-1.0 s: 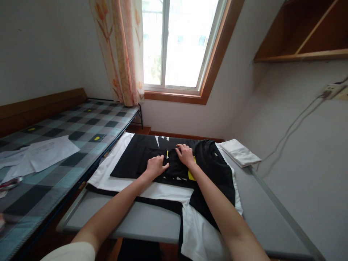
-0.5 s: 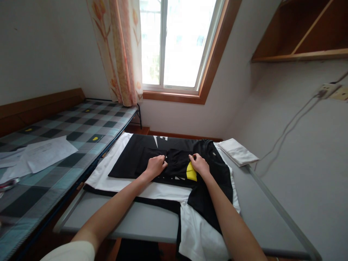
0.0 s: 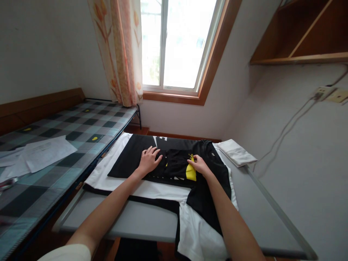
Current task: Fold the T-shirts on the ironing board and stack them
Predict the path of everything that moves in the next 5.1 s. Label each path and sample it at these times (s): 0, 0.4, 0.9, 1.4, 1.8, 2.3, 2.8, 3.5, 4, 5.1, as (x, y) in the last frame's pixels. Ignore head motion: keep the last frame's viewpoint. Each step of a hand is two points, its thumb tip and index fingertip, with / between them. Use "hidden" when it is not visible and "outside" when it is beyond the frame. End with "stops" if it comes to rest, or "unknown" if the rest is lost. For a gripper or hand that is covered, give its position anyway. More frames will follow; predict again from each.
black T-shirt with yellow and white print: (175, 164) (176, 164) (186, 166) (174, 165) (171, 165) (174, 166) (177, 159) (184, 157) stops
left hand: (161, 156)/(161, 152) (163, 161)/(162, 153) (167, 164)/(168, 158) (166, 156)/(164, 150) (165, 161)/(166, 153) (167, 162)/(166, 152) (163, 156)/(163, 149) (167, 164)/(170, 159) (170, 168)/(177, 164) (184, 168)/(187, 167)
right hand: (188, 160)/(191, 160) (189, 161)/(190, 161) (207, 158)/(209, 157) (180, 158)/(179, 153) (174, 166)/(174, 157) (183, 159)/(185, 163) (187, 160)/(188, 155) (188, 172)/(186, 169) (173, 161)/(174, 153) (200, 158)/(198, 168)

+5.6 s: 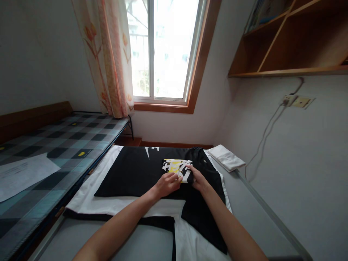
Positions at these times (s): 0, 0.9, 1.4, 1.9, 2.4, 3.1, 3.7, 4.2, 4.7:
black T-shirt with yellow and white print: (177, 170) (236, 132) (226, 153) (227, 155) stops
black Nike T-shirt: (156, 171) (156, 171) (156, 171) (156, 171) (156, 171) (156, 171) (156, 171) (156, 171) (179, 182)
left hand: (179, 183)/(183, 180) (180, 185)/(181, 186) (180, 184)/(180, 186) (180, 184)/(180, 186) (180, 184)/(181, 186) (179, 183)/(181, 173) (124, 168)/(124, 160) (149, 182)/(150, 171) (185, 215)/(196, 215)

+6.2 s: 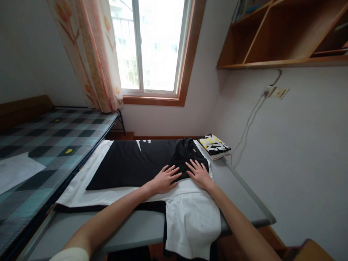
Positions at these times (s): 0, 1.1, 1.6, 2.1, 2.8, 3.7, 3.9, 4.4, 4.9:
left hand: (178, 184)/(183, 175) (95, 178)/(100, 175) (68, 195)/(75, 191) unknown
right hand: (187, 172)/(185, 163) (208, 165)/(205, 166) (209, 169)/(207, 171) (199, 161)/(198, 162) (171, 171)/(170, 162) (194, 168)/(195, 161) (190, 165)/(191, 158) (208, 175)/(200, 170) (211, 176)/(206, 176)

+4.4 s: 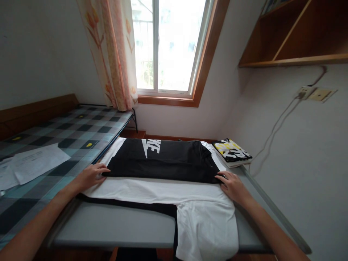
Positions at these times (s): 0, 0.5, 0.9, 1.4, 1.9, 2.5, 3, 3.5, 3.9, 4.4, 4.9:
black Nike T-shirt: (163, 160) (163, 161) (165, 166) (165, 168) (164, 171) (165, 169) (165, 169) (162, 170) stops
left hand: (106, 177)/(111, 173) (102, 176)/(102, 179) (127, 166)/(130, 165) (145, 162)/(148, 157) (146, 162)/(148, 157) (146, 161)/(148, 157) (154, 156)/(155, 154) (182, 151)/(182, 146) (178, 147)/(179, 142) (178, 142)/(179, 138) (178, 143)/(178, 139)
right hand: (223, 183)/(214, 177) (228, 186)/(222, 184) (213, 171)/(211, 172) (193, 143)/(192, 143) (187, 140)/(189, 140) (190, 129)/(189, 131) (206, 155)/(205, 154) (203, 149)/(201, 149) (205, 149)/(205, 148) (202, 153)/(201, 150) (202, 150)/(207, 147)

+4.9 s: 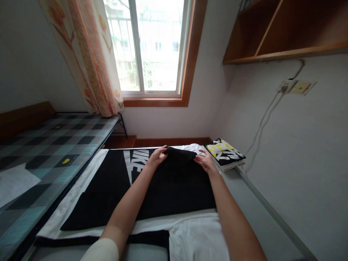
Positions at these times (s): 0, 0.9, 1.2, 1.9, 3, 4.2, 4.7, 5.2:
left hand: (167, 150)/(167, 145) (167, 159)/(166, 152) (168, 155)/(167, 150) (175, 153)/(176, 154) (171, 154)/(169, 150) stops
right hand: (194, 155)/(199, 151) (190, 153)/(191, 151) (194, 157)/(191, 150) (195, 155)/(192, 151) (199, 162)/(201, 157) (197, 159)/(198, 150) (200, 157)/(199, 153) (196, 156)/(196, 151)

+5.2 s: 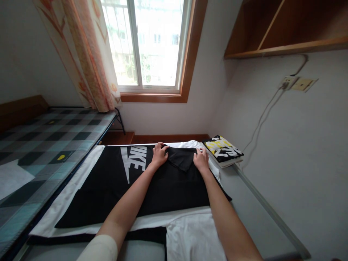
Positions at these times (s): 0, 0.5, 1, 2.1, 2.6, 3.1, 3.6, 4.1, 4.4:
left hand: (168, 153)/(170, 147) (168, 154)/(165, 146) (116, 150)/(118, 146) (84, 191)/(92, 188) (88, 196)/(91, 194) (159, 191)/(161, 182) (165, 188)/(167, 184) (117, 174)/(116, 165) (103, 172)/(98, 168)
right hand: (194, 153)/(194, 148) (179, 158)/(182, 150) (186, 152)/(185, 148) (208, 176)/(203, 173) (210, 178)/(204, 174) (171, 166)/(171, 161) (175, 170)/(177, 161) (195, 169)/(197, 161) (195, 169)/(197, 161)

